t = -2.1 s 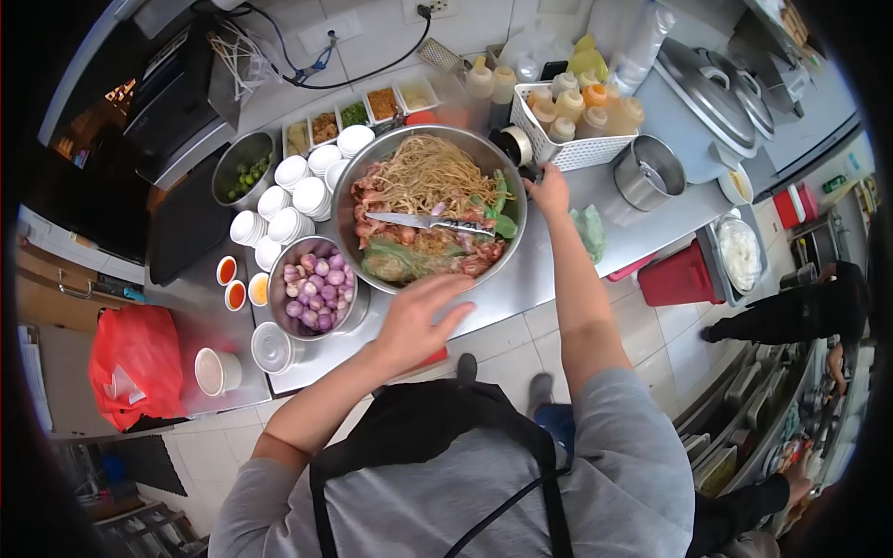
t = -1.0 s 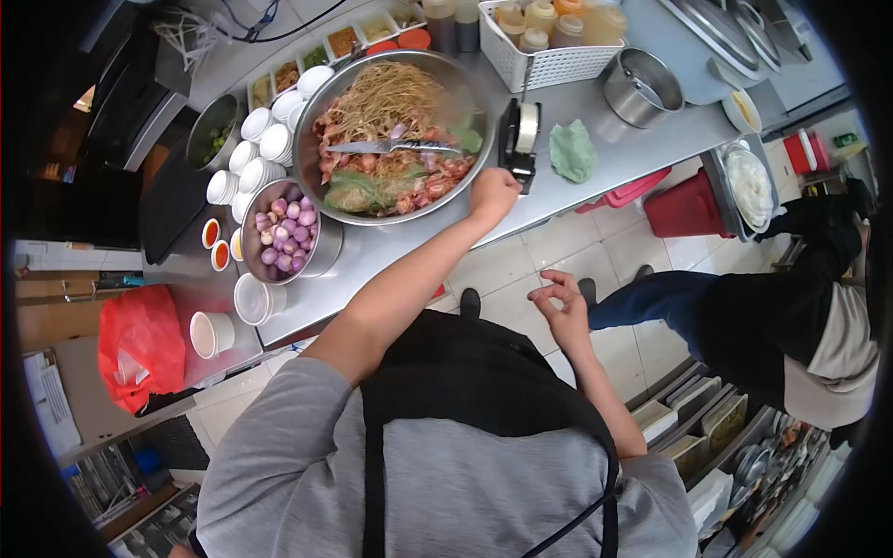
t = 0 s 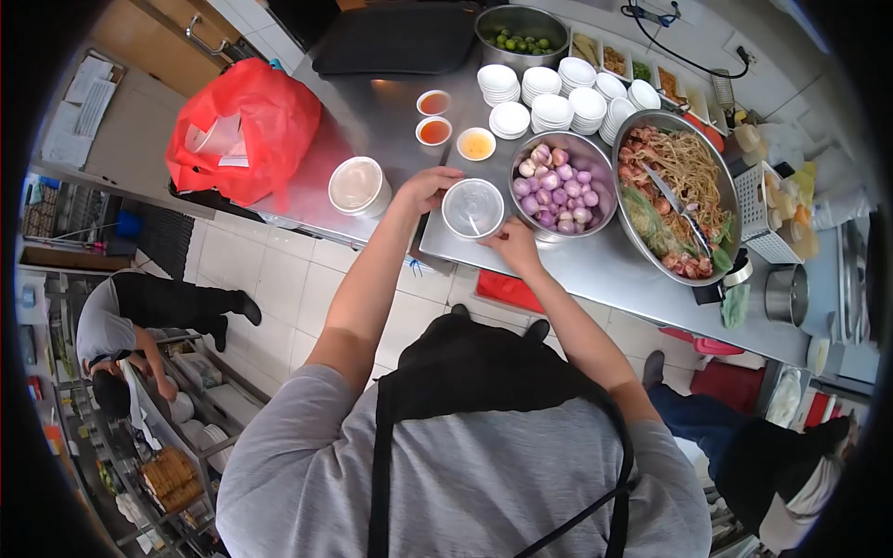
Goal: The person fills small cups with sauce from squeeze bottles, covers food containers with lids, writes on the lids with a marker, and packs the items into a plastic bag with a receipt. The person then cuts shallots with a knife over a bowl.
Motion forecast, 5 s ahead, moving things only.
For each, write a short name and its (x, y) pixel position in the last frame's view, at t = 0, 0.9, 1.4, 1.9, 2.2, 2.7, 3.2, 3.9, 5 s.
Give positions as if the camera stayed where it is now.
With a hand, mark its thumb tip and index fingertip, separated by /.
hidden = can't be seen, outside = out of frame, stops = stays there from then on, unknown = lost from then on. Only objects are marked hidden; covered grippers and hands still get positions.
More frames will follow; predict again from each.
white lidded paper tub with pale food (labelled Siomai): (359, 187) (359, 187) (359, 187) (359, 187) (359, 187) (359, 187) (359, 187) (362, 188) (473, 302)
strip of clear tape: hidden hidden hidden hidden hidden (366, 200) (355, 184) (362, 188) hidden
left hand: (458, 177)/(456, 170) (688, 337)/(696, 327) (712, 294)/(709, 300) (687, 298)/(688, 299) (732, 327)/(737, 320) (352, 136)/(319, 102) (332, 146)/(309, 125) (348, 166)/(351, 168) (436, 303)/(436, 293)
right hand: (481, 243)/(496, 244) (732, 319)/(733, 317) (696, 346)/(692, 342) (652, 386)/(649, 383) (640, 388)/(638, 382) (413, 267)/(416, 270) (376, 229)/(388, 236) (385, 226)/(399, 219) (774, 158)/(769, 164)

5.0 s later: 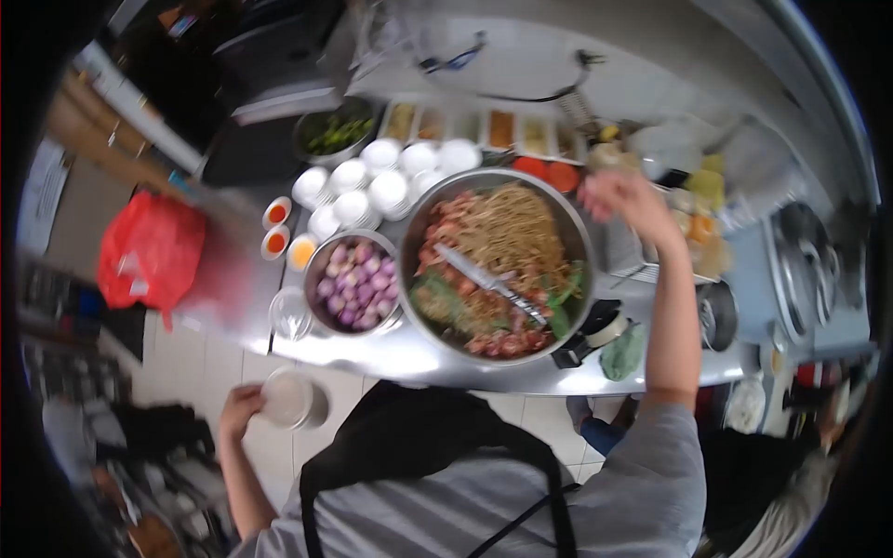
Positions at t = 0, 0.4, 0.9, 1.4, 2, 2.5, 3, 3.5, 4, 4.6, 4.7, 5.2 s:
white lidded paper tub with pale food (labelled Siomai): (292, 399) (323, 372) (304, 334) (304, 334) (304, 334) (304, 334) (304, 334) (304, 334) (300, 349) stops
black and white marker: hidden hidden hidden hidden hidden hidden hidden (324, 331) (305, 353) stops
left hand: (262, 401)/(267, 392) (301, 384)/(305, 371) (273, 357)/(276, 357) (254, 359)/(262, 361) (393, 415)/(394, 409) (460, 392)/(468, 385) (408, 381)/(400, 399) (265, 334)/(270, 335) (275, 338)/(279, 329) stops
right hand: (588, 192)/(587, 201) (517, 424)/(513, 417) (461, 402)/(450, 407) (411, 443)/(418, 443) (412, 418)/(418, 412) (497, 418)/(494, 405) (468, 318)/(450, 367) (329, 323)/(322, 306) (290, 353)/(296, 355) stops

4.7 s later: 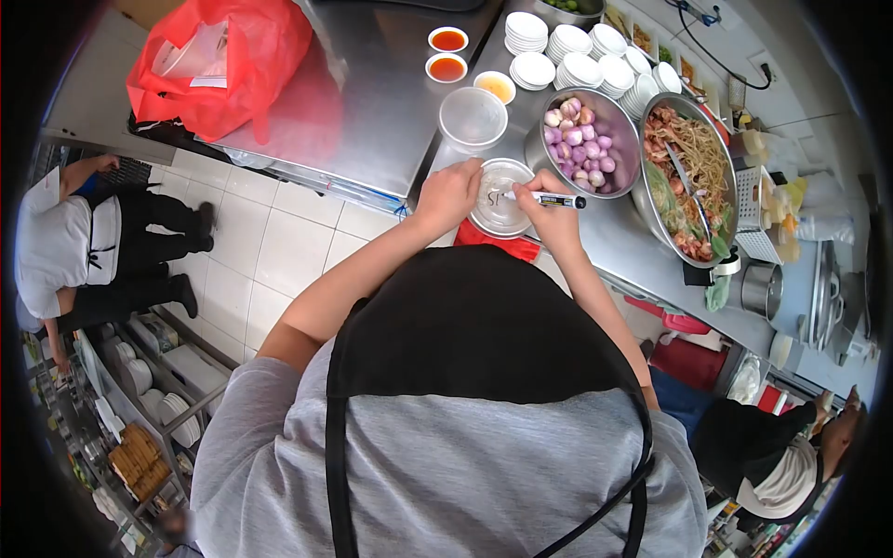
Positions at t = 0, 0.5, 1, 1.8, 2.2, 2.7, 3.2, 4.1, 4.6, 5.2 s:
white lidded paper tub with pale food (labelled Siomai): (501, 197) (502, 196) (504, 196) (426, 170) (360, 110) stops
white paper tub with clear lid (labelled J.S...): (472, 121) (472, 121) (472, 121) (472, 121) (454, 132) (478, 185) (474, 186) (479, 187) stops
black and white marker: (550, 199) (555, 201) (567, 201) (549, 138) (485, 127) (519, 169) (503, 171) (523, 186) (535, 186) (538, 185)
left hand: (479, 173)/(479, 167) (478, 173)/(480, 164) (479, 174)/(481, 165) (393, 149)/(394, 147) (338, 100)/(325, 101) (458, 159)/(462, 149) stops
right hand: (515, 193)/(527, 201) (522, 192)/(534, 201) (533, 192)/(547, 200) (524, 122)/(531, 111) (492, 125)/(482, 106) (486, 168)/(489, 172) (474, 169)/(479, 171) (489, 182)/(497, 181) (501, 181)/(510, 183) (507, 182)/(516, 182)

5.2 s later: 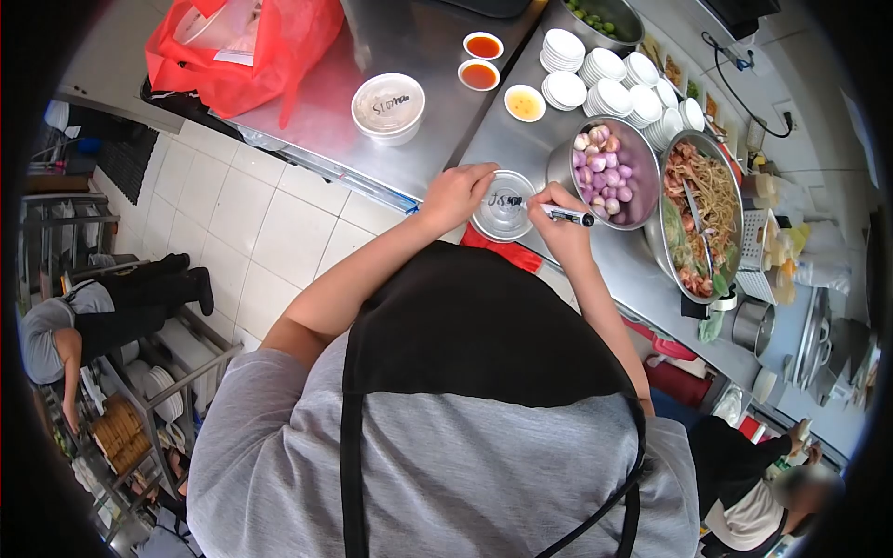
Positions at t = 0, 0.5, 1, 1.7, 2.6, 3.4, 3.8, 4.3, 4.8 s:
white lidded paper tub with pale food (labelled Siomai): (388, 107) (388, 107) (388, 107) (388, 107) (388, 107) (388, 107) (388, 107) (399, 82) outside
black and white marker: (562, 212) (571, 217) (585, 212) (648, 214) (809, 203) hidden hidden hidden hidden
red bag: (244, 49) (244, 49) (244, 49) (244, 49) (244, 49) (244, 49) (244, 49) (139, 51) (159, 31)
right hand: (533, 204)/(541, 206) (541, 205)/(550, 208) (551, 196)/(557, 199) (620, 186)/(629, 207) (804, 192)/(806, 190) (584, 318)/(566, 310) (433, 117)/(439, 95) (434, 71)/(425, 60) outside

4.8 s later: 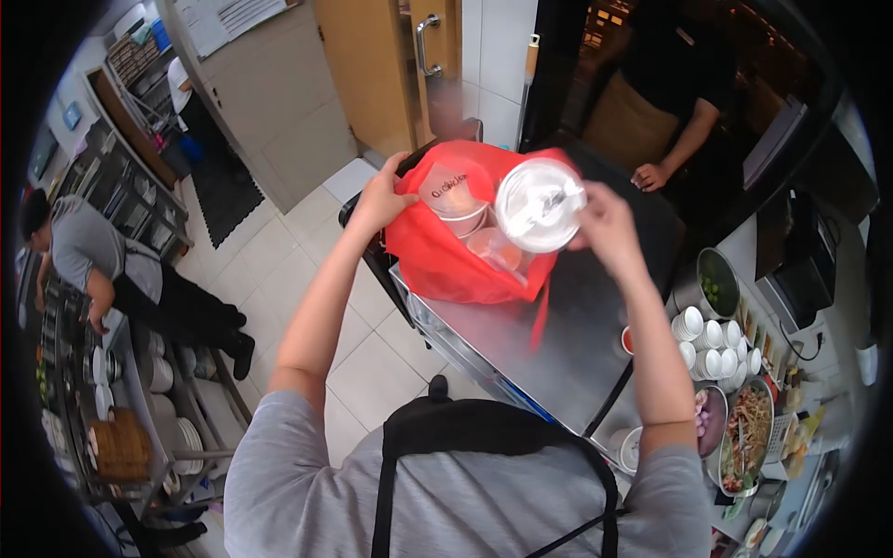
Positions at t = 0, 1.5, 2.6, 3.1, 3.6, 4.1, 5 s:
white lidded paper tub with pale food (labelled Siomai): (540, 205) (471, 161) stops
white paper tub with clear lid (labelled J.S...): (631, 449) (638, 448) (531, 161) (519, 183) stops
red bag: (472, 223) (492, 210) (500, 214) (503, 210) (495, 218) (496, 222) (493, 237)
white paper receipt: hidden hidden hidden hidden (484, 272) (462, 269) (470, 318)
left hand: (416, 195)/(405, 159) (559, 149)/(575, 152) (615, 132)/(622, 129) (492, 244)/(498, 226) (474, 312)/(477, 307) (465, 269)/(473, 270) (452, 315)/(452, 310)
right hand: (576, 212)/(571, 193) (635, 471)/(639, 465) (560, 167)/(559, 168) (549, 260)/(544, 250) (512, 269)/(517, 265) (530, 297)/(532, 295) (479, 335)/(482, 339)

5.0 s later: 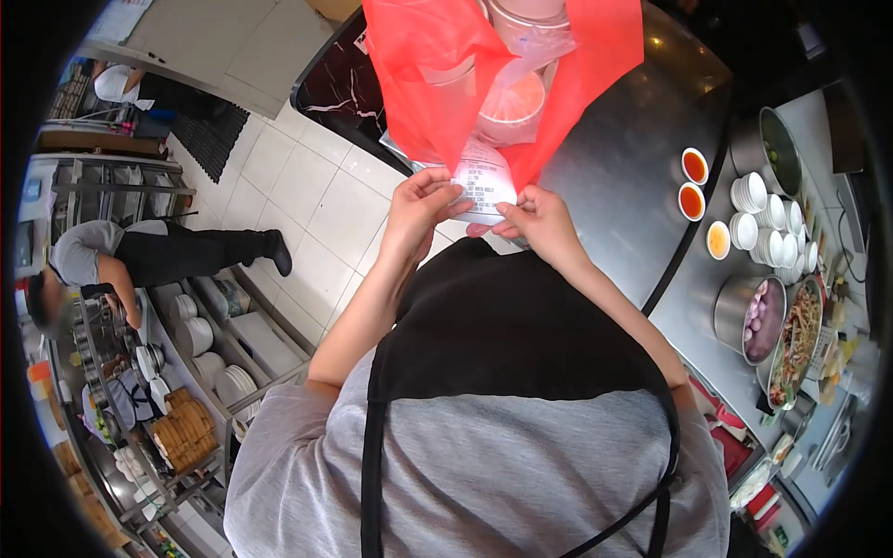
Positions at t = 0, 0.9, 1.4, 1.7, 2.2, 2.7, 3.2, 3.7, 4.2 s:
red bag: (495, 77) (495, 77) (495, 77) (495, 77) (495, 77) (495, 77) (495, 77) (495, 77) (477, 65)
white paper receipt: (483, 186) (485, 186) (488, 187) (502, 153) (471, 159) stops
wrapped cutlery and napkin packet: hidden hidden hidden hidden (404, 178) (434, 244) (506, 212) (409, 253) (523, 37)
wrapped cutlery and napkin packet: hidden hidden hidden hidden hidden hidden (406, 170) (385, 217) (523, 62)
left hand: (457, 186)/(456, 179) (450, 188)/(455, 185) (458, 164)/(455, 168) (386, 149)/(401, 162) (409, 189)/(406, 190) (394, 235)/(406, 220) (408, 174)/(410, 176) (400, 237)/(395, 210) (354, 137)/(367, 126)
right hand: (500, 206)/(505, 209) (502, 202)/(506, 207) (506, 204)/(509, 208) (537, 159)/(528, 166) (513, 207)/(506, 212) (479, 246)/(465, 231) (558, 221)/(557, 206) (478, 226)/(468, 206) (558, 31)/(555, 19)

